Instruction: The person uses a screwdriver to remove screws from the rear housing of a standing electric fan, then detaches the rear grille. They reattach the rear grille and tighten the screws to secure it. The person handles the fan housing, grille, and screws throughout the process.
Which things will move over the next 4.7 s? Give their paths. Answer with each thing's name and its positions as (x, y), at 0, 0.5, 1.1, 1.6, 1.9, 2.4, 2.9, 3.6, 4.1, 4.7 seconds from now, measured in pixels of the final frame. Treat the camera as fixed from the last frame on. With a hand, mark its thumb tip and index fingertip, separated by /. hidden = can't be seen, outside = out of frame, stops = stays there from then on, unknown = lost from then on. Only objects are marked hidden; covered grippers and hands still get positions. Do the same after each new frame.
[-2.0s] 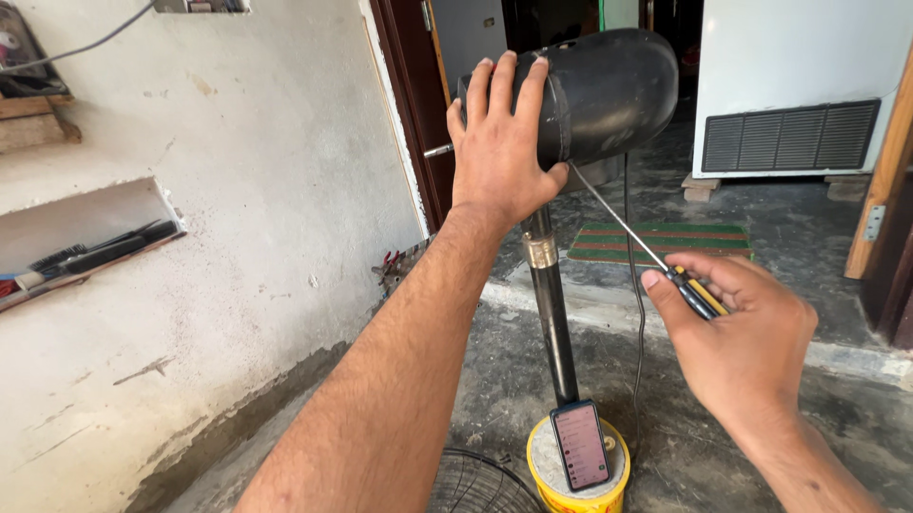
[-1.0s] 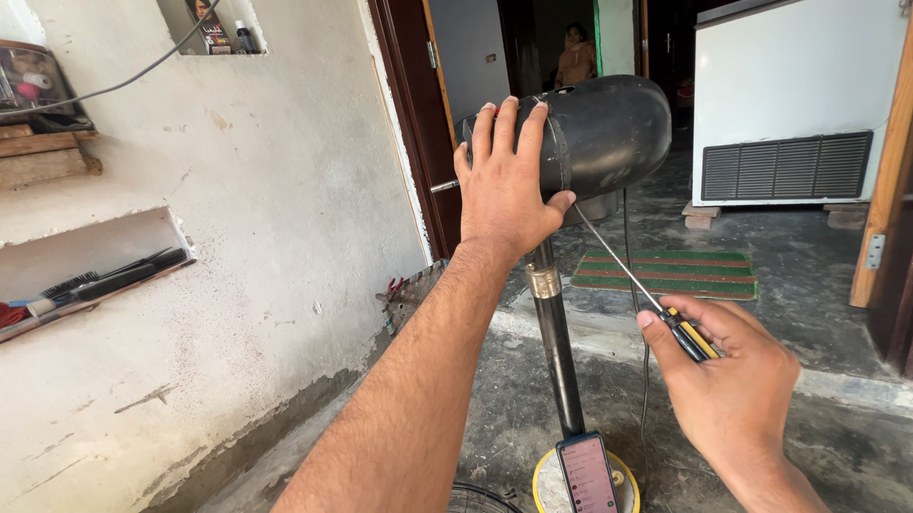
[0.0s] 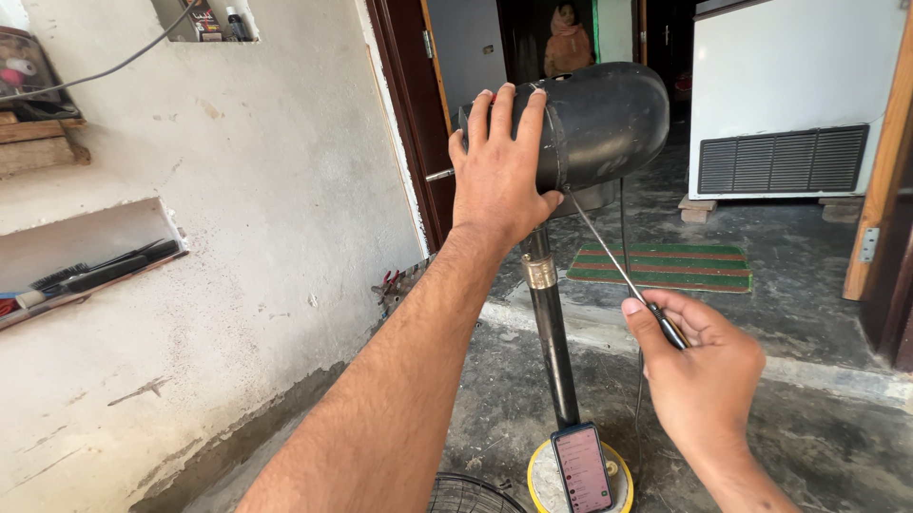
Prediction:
black and yellow screwdriver: (635, 291) (629, 295) (612, 366) outside outside outside outside outside stops
black wire rear fan grille: (471, 496) (471, 496) (471, 496) (471, 496) (471, 496) (471, 496) (471, 496) outside outside outside
left hand: (550, 204)/(537, 93) (552, 201)/(539, 94) (542, 197)/(548, 105) (549, 249)/(552, 186) (548, 384)/(534, 333) outside outside outside outside outside
right hand: (630, 307)/(643, 297) (631, 312)/(633, 301) (622, 372)/(610, 367) outside outside outside outside outside outside outside

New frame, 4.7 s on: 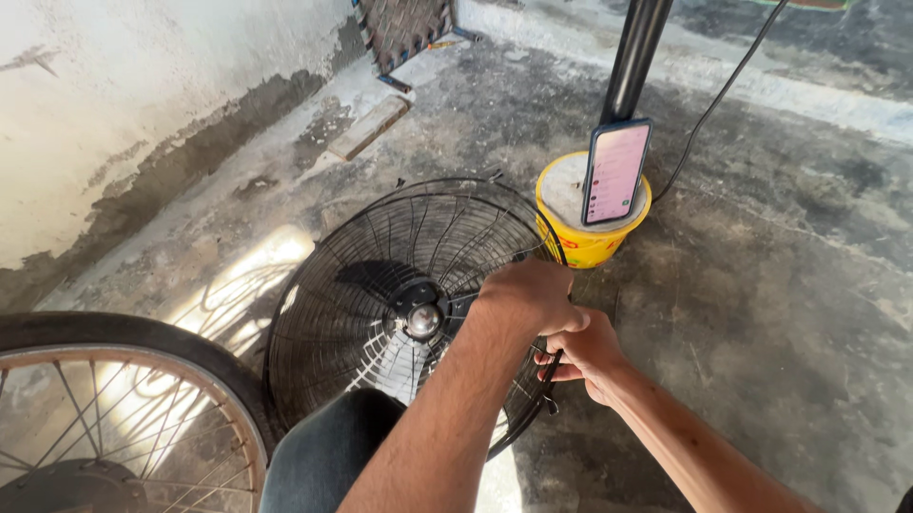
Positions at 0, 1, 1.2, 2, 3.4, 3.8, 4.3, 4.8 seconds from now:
black wire rear fan grille: (421, 311) (425, 286) (440, 269) (456, 121) hidden hidden hidden hidden
left hand: (577, 328)/(557, 302) (524, 237)/(519, 226) (509, 234)/(506, 214) (468, 169)/(484, 166) unknown
right hand: (548, 346)/(544, 328) (545, 225)/(534, 216) (554, 163)/(552, 146) outside unknown

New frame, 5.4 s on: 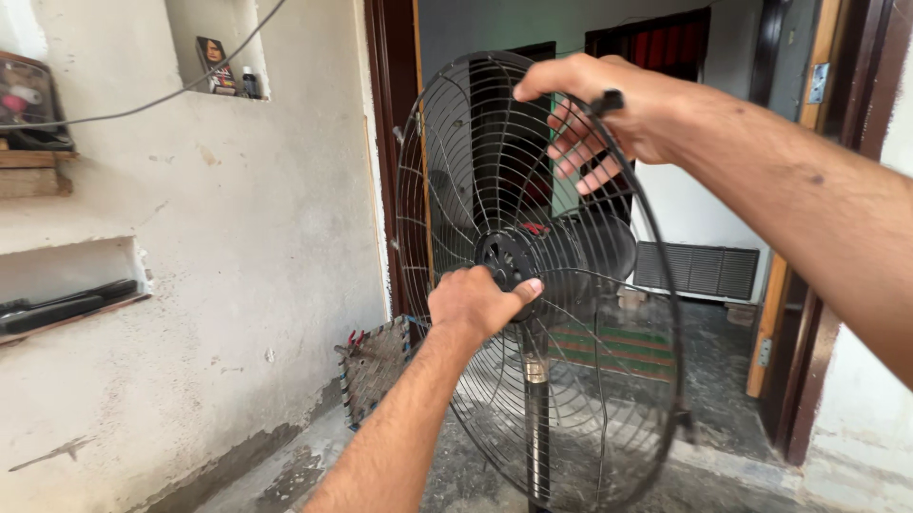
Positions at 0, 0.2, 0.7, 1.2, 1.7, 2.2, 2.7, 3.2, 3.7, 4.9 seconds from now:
black wire rear fan grille: (512, 274) (509, 272) (502, 276) (502, 277) (496, 275) (501, 280) (502, 284) (504, 288) (499, 279) (491, 245)
black fan motor housing: (571, 256) (558, 255) (540, 262) (526, 258) (508, 248) (512, 249) (509, 253) (471, 305) stops
left hand: (542, 289)/(491, 298) (544, 289)/(487, 300) (542, 291)/(488, 308) (505, 302)/(486, 297) (503, 298)/(486, 295) (497, 295)/(499, 308) (502, 298)/(502, 309) (505, 294)/(505, 317) (501, 293)/(494, 308) (490, 265)/(504, 288)
right hand: (524, 94)/(553, 129) (539, 106)/(565, 128) (594, 128)/(605, 126) (629, 104)/(638, 103) (629, 102)/(638, 103) (635, 97)/(640, 91) (654, 108)/(663, 77) (510, 338)/(484, 234) (506, 344)/(482, 232) (504, 300)/(490, 245)

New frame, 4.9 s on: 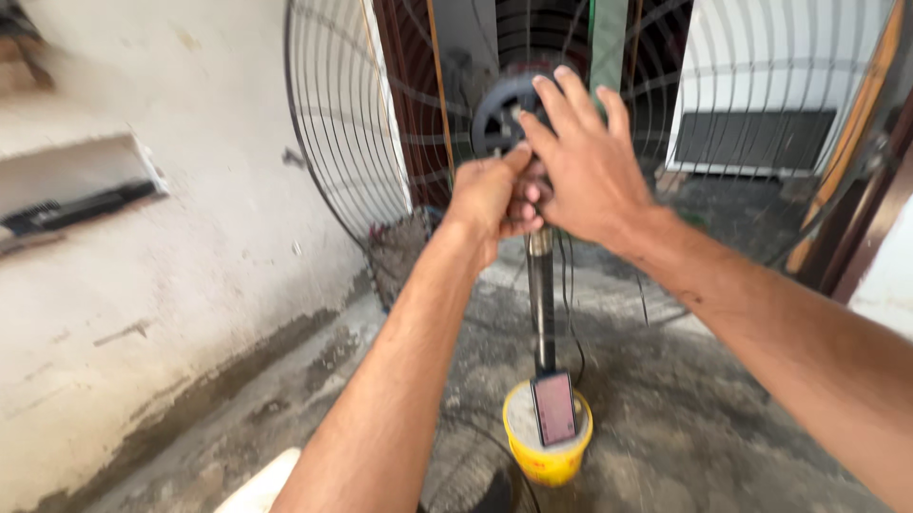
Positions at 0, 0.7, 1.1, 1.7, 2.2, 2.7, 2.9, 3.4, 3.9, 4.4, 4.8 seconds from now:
black wire rear fan grille: (528, 121) (519, 230) stops
left hand: (526, 144)/(543, 171) (532, 414)/(549, 411) (522, 499)/(554, 503) (517, 482)/(531, 490) (489, 438)/(502, 435) (456, 419)/(467, 411) (458, 423)/(469, 416) (485, 434)/(495, 431) (500, 425)/(508, 426) (545, 440)/(552, 445) (542, 470)/(543, 474)
right hand: (542, 187)/(527, 119) (555, 387)/(545, 378) outside/(588, 506) (619, 502)/outside (592, 459)/(584, 464) (535, 412)/(531, 410) (530, 413)/(528, 409) (560, 396)/(559, 395) (591, 389)/(588, 389) (577, 397)/(566, 389) (559, 403)/(563, 406)

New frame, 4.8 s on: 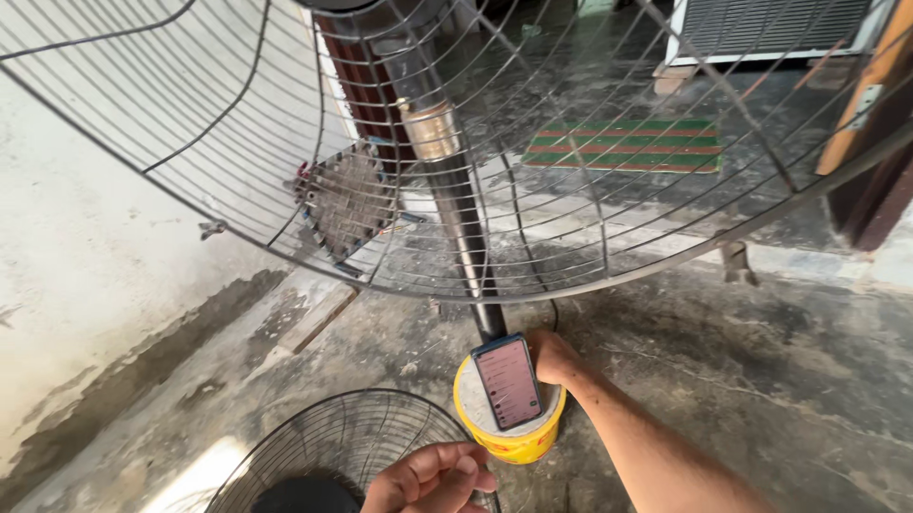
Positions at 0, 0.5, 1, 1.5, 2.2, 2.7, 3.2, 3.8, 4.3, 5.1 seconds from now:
small metal screw: hidden hidden hidden hidden (530, 329) (468, 338) (440, 359) (458, 369) hidden hidden
left hand: (468, 456)/(476, 455) (437, 483)/(444, 488) (477, 478)/(493, 471) (473, 453)/(490, 453) (482, 386)/(491, 382) (455, 352)/(453, 336) (423, 364)/(426, 359) (449, 377)/(462, 380) (449, 378)/(463, 365) (479, 415)/(493, 403)
right hand: (515, 354)/(521, 356) (510, 360)/(520, 359) (509, 358)/(519, 365) (537, 358)/(532, 356) (533, 329)/(520, 327) (479, 338)/(475, 339) (455, 370)/(444, 348) (484, 380)/(480, 393) (487, 355)/(477, 363) outside

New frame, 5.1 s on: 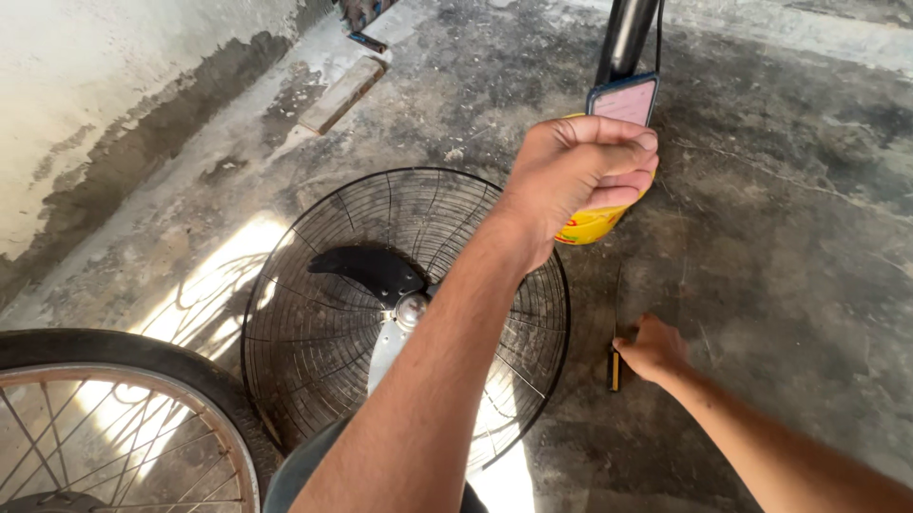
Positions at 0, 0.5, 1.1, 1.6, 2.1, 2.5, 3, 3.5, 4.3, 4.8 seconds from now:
black and yellow screwdriver: (615, 342) (594, 338) (703, 281) (726, 158) (723, 156) (718, 162) (725, 143) (721, 149) (728, 174) (736, 184)
small metal screw: hidden hidden hidden (599, 84) (599, 89) (590, 108) (593, 92) (588, 114) (597, 76) (596, 44)
left hand: (642, 150)/(651, 141) (651, 132)/(654, 120) (618, 97)/(630, 88) (606, 81)/(622, 62) (588, 83)/(600, 83) (591, 89)/(598, 105) (588, 95)/(600, 106) (587, 98)/(591, 121) (589, 76)/(602, 64) (587, 43)/(601, 31)
right hand: (612, 338)/(633, 331) (586, 340)/(600, 329) (705, 282)/(697, 300) (737, 180)/(716, 155) (728, 184)/(723, 152) (719, 184)/(717, 159) (728, 159)/(732, 134) (727, 169)/(716, 148) (725, 178)/(704, 169) (730, 163)/(689, 175)

